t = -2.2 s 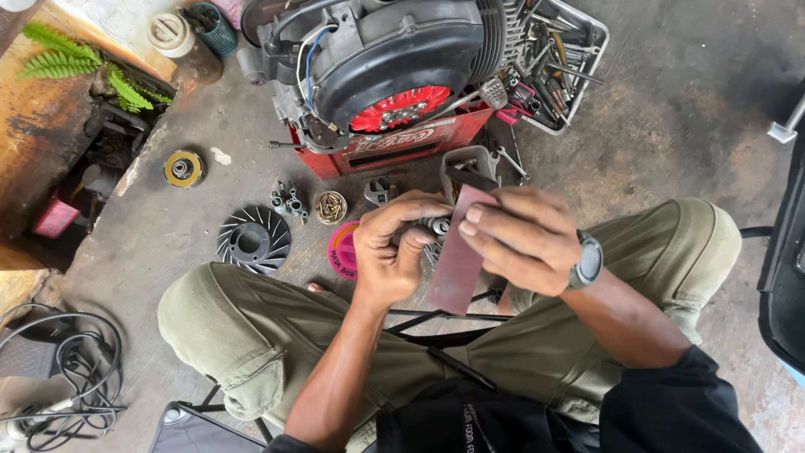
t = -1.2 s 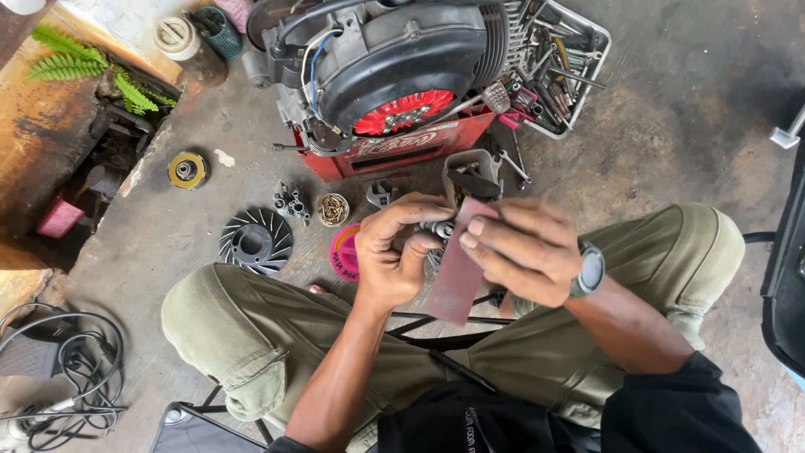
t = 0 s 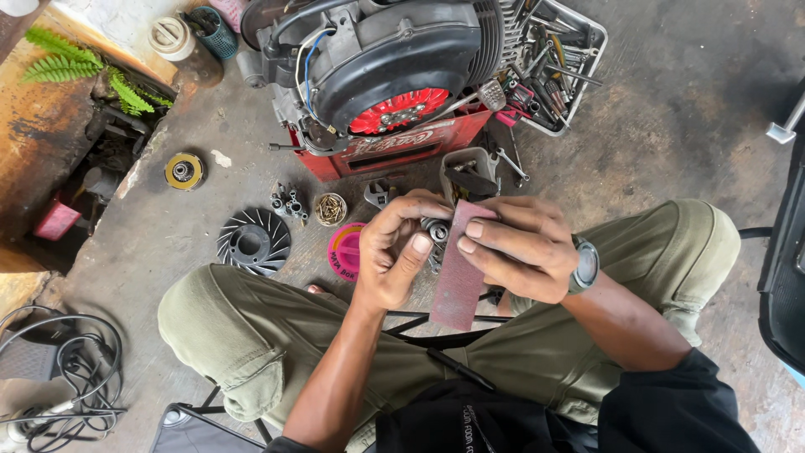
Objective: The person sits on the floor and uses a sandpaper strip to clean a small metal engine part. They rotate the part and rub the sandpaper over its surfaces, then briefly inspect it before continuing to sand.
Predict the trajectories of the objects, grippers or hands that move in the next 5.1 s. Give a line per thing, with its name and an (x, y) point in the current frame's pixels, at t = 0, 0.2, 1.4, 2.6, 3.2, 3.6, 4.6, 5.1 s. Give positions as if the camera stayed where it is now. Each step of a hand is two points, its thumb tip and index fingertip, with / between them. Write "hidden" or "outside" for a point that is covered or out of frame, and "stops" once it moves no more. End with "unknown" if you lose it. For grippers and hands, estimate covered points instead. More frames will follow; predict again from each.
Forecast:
reddish sandpaper strip: (462, 266) (457, 260) (457, 253) (459, 257) (458, 258) (457, 270) (518, 222) (477, 228)
left hand: (427, 237)/(445, 214) (430, 236)/(440, 218) (432, 235)/(425, 222) (432, 232)/(432, 219) (428, 233)/(435, 220) (418, 232)/(434, 217) (433, 232)/(432, 208) (438, 227)/(434, 200)
right hand: (484, 288)/(464, 251) (479, 272)/(459, 246) (466, 229)/(459, 236) (468, 242)/(465, 242) (469, 246)/(465, 240) (464, 244)/(463, 253) (482, 203)/(494, 194) (469, 209)/(475, 158)

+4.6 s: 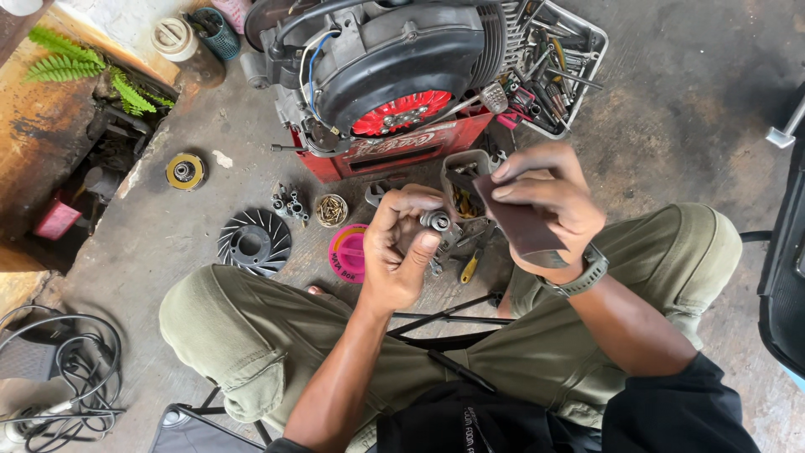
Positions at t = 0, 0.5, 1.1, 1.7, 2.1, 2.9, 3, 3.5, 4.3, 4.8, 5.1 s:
reddish sandpaper strip: (521, 224) (479, 230) (478, 238) (478, 239) (479, 242) (479, 245) stops
left hand: (436, 233)/(435, 209) (440, 228)/(437, 201) (442, 222)/(440, 203) stops
right hand: (485, 205)/(497, 196) (472, 211)/(478, 160) (467, 210)/(466, 196) (458, 211)/(460, 206) (457, 211)/(460, 211) stops

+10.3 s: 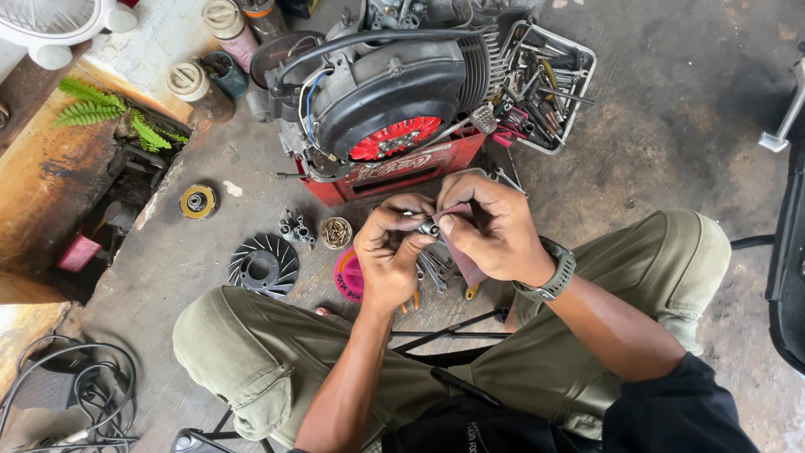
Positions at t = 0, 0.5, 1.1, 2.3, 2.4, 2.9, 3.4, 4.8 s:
reddish sandpaper strip: (462, 249) (461, 248) (463, 249) (462, 250) (463, 236) (460, 182) (455, 174) (453, 181)
left hand: (435, 231)/(421, 224) (432, 229)/(420, 222) (433, 229)/(420, 220) (428, 229)/(421, 218) (427, 229)/(421, 215) (412, 231)/(420, 212) stops
right hand: (440, 215)/(445, 220) (441, 215)/(443, 215) (440, 218)/(443, 218) (439, 215)/(439, 214) (445, 204)/(442, 204) (458, 206)/(436, 221) (462, 209)/(435, 223) (456, 227)/(436, 231)

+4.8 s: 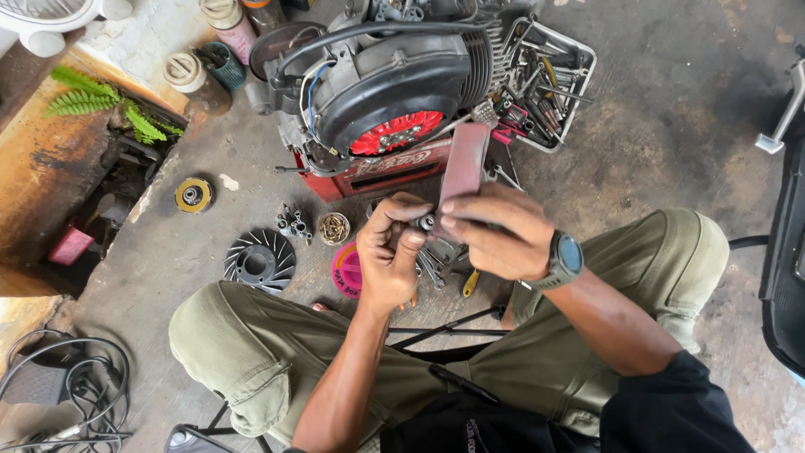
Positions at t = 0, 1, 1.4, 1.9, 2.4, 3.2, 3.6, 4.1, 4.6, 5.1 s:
reddish sandpaper strip: (462, 179) (461, 191) (460, 197) (464, 186) (468, 193) (468, 192) (468, 198) (468, 193) (470, 183) (486, 202)
right hand: (463, 224)/(443, 228) (459, 233)/(441, 238) (455, 241)/(441, 244) (460, 231)/(442, 231) (455, 224)/(448, 234) (451, 220)/(449, 231) (449, 225)/(447, 237) (451, 223)/(445, 234) (456, 217)/(450, 226) (473, 197)/(466, 191)

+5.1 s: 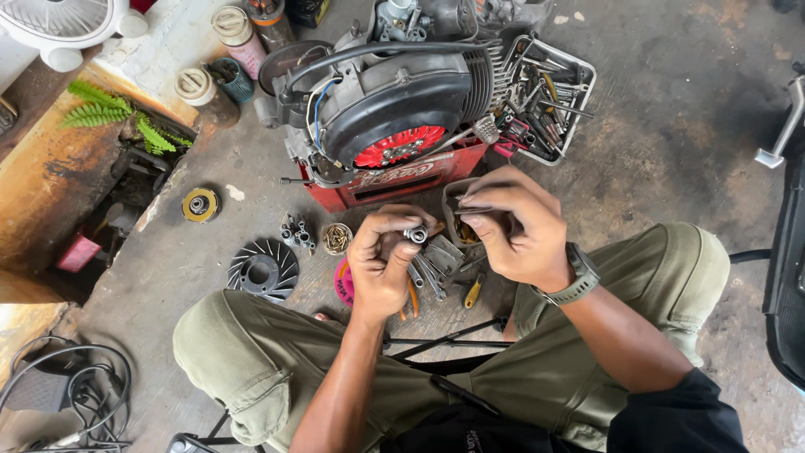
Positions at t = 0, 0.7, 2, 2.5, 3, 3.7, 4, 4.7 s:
reddish sandpaper strip: (483, 211) (461, 253) (456, 257) (456, 262) (461, 260) (464, 265) (463, 264) (462, 252)
left hand: (413, 244)/(417, 224) (428, 243)/(425, 227) (435, 238)/(428, 223) (433, 239)/(425, 224) (433, 239)/(428, 229) (430, 244)/(424, 232) (431, 242)/(425, 232) (420, 242)/(427, 233)
right hand: (471, 207)/(464, 201) (448, 225)/(446, 218) (443, 229)/(436, 223) (438, 229)/(433, 224) (440, 227)/(436, 225) (442, 229)/(434, 228) stops

